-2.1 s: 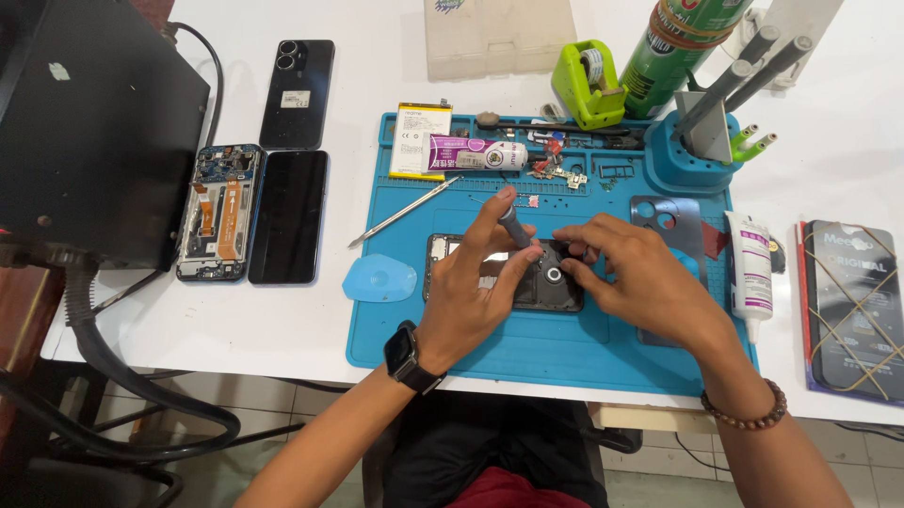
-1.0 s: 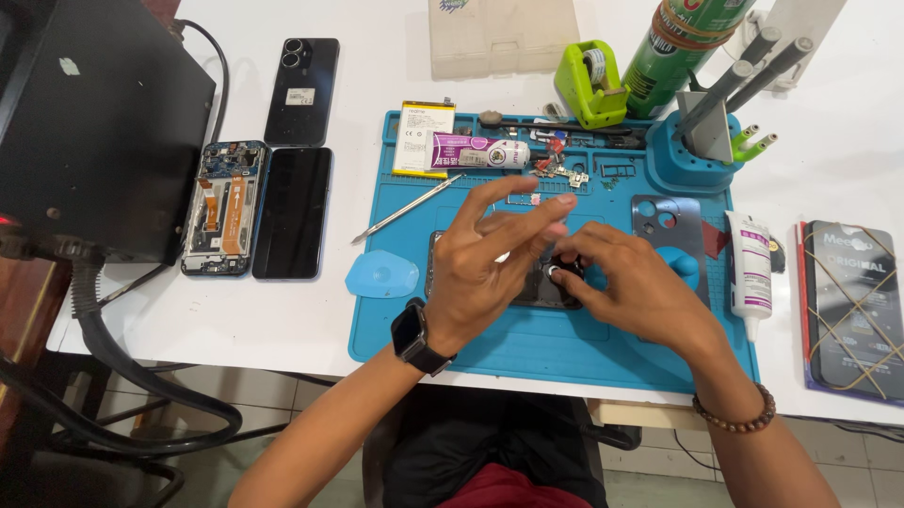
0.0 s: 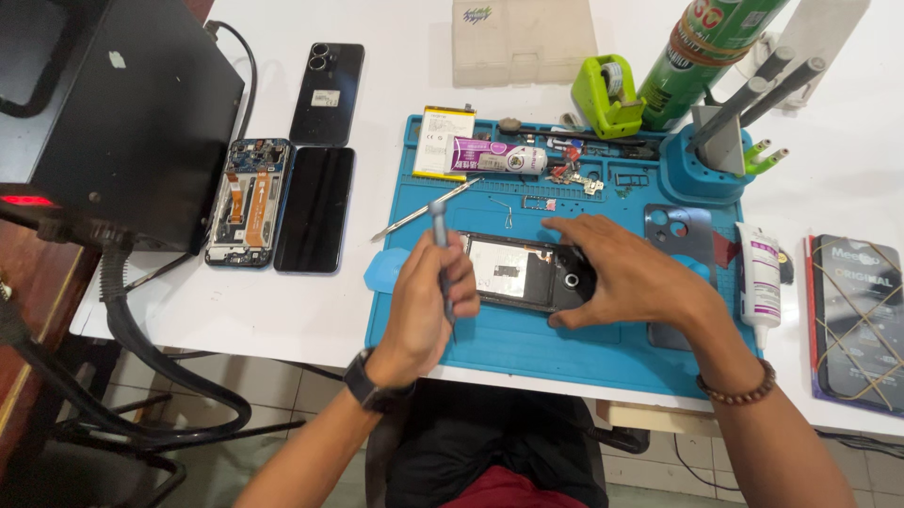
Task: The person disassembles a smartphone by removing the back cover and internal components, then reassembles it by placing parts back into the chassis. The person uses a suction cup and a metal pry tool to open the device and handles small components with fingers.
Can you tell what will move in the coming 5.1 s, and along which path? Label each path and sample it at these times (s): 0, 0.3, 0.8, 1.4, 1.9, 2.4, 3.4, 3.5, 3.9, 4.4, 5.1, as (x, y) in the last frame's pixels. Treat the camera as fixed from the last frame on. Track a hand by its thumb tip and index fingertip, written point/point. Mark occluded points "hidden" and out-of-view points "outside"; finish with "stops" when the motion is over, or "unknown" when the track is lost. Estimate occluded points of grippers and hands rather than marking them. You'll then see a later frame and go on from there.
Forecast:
grey precision screwdriver: (444, 261) (441, 311) (461, 258) (527, 220) (532, 218) (521, 185) (582, 198) (581, 196) (608, 217) (604, 213) (597, 224)
opened black smartphone with white battery: (523, 274) (512, 274) (539, 232) (502, 288) (512, 288) (518, 284) stops
left hand: (454, 244)/(459, 251) (489, 306)/(467, 308) (513, 245)/(498, 236) (519, 264)/(505, 243) (533, 264)/(510, 240) (548, 217)/(513, 219) (587, 226)/(588, 157) (586, 225)/(584, 157) (596, 246)/(631, 181) (622, 239)/(628, 165) (613, 205)/(634, 175)
right hand: (558, 327)/(547, 230) (557, 325)/(549, 242) (541, 320)/(585, 212) (601, 305)/(597, 231) (590, 231)/(593, 226) (580, 341)/(586, 256) (574, 340)/(580, 254) (574, 340)/(580, 253) (573, 340)/(579, 253) (574, 339)/(585, 259) (575, 342)/(589, 262)

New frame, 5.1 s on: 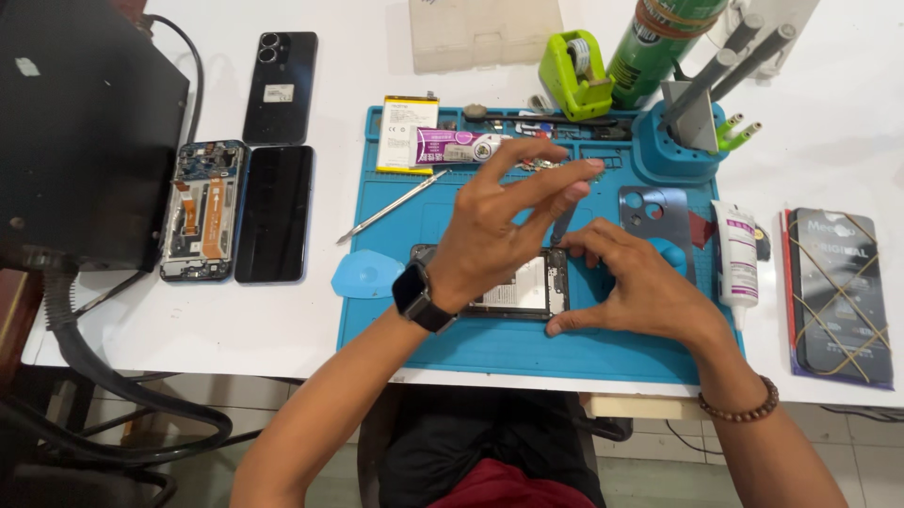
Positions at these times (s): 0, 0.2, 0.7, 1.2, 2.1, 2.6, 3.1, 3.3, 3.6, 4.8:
grey precision screwdriver: (564, 219) (566, 219) (548, 192) (544, 198) (571, 229) (561, 235) (558, 238) (560, 240) (558, 242) (560, 228)
left hand: (580, 198)/(598, 166) (579, 202)/(593, 174) (560, 210)/(554, 136) (557, 227)/(542, 145) (562, 258)/(589, 184) (581, 263)/(582, 188) (565, 228)/(579, 197) (569, 229)/(585, 199) (564, 229)/(579, 194) (575, 262)/(573, 178)
right hand: (553, 338)/(564, 254) (553, 337)/(562, 251) (555, 268)/(557, 248) (564, 226)/(563, 212) (574, 213)/(578, 189) (576, 283)/(570, 261) (581, 258)/(589, 247) (576, 265)/(579, 246) (555, 286)/(560, 257) (588, 203)/(590, 182)

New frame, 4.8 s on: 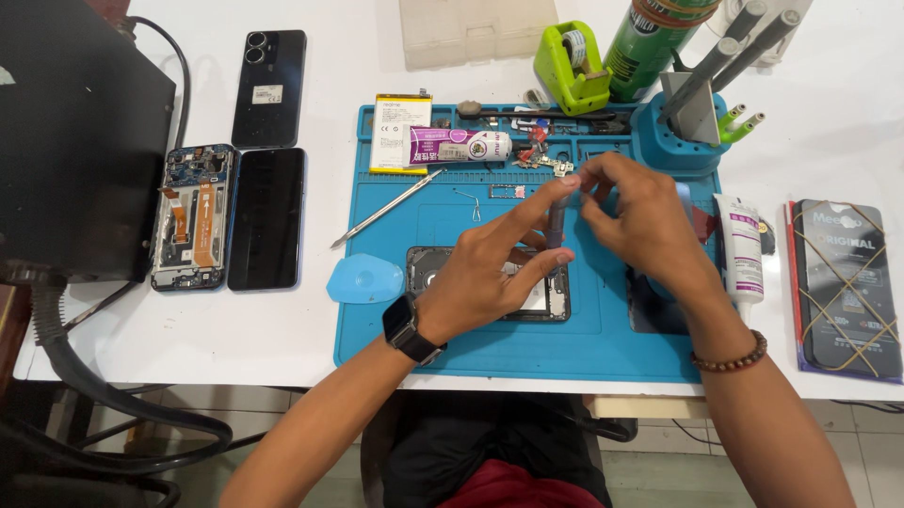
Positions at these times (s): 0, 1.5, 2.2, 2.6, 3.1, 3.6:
grey precision screwdriver: (555, 229) (560, 248) (568, 247) (571, 250) (573, 291) (579, 298)
left hand: (571, 263)/(568, 178) (566, 277)/(570, 221) (571, 283)/(580, 195) (575, 288)/(589, 204) (569, 339)/(590, 277) (595, 323)/(600, 259)
right hand: (584, 200)/(585, 179) (553, 301)/(557, 281) (584, 215)/(577, 181) (582, 221)/(577, 192) (584, 270)/(583, 245) (568, 331)/(569, 297)

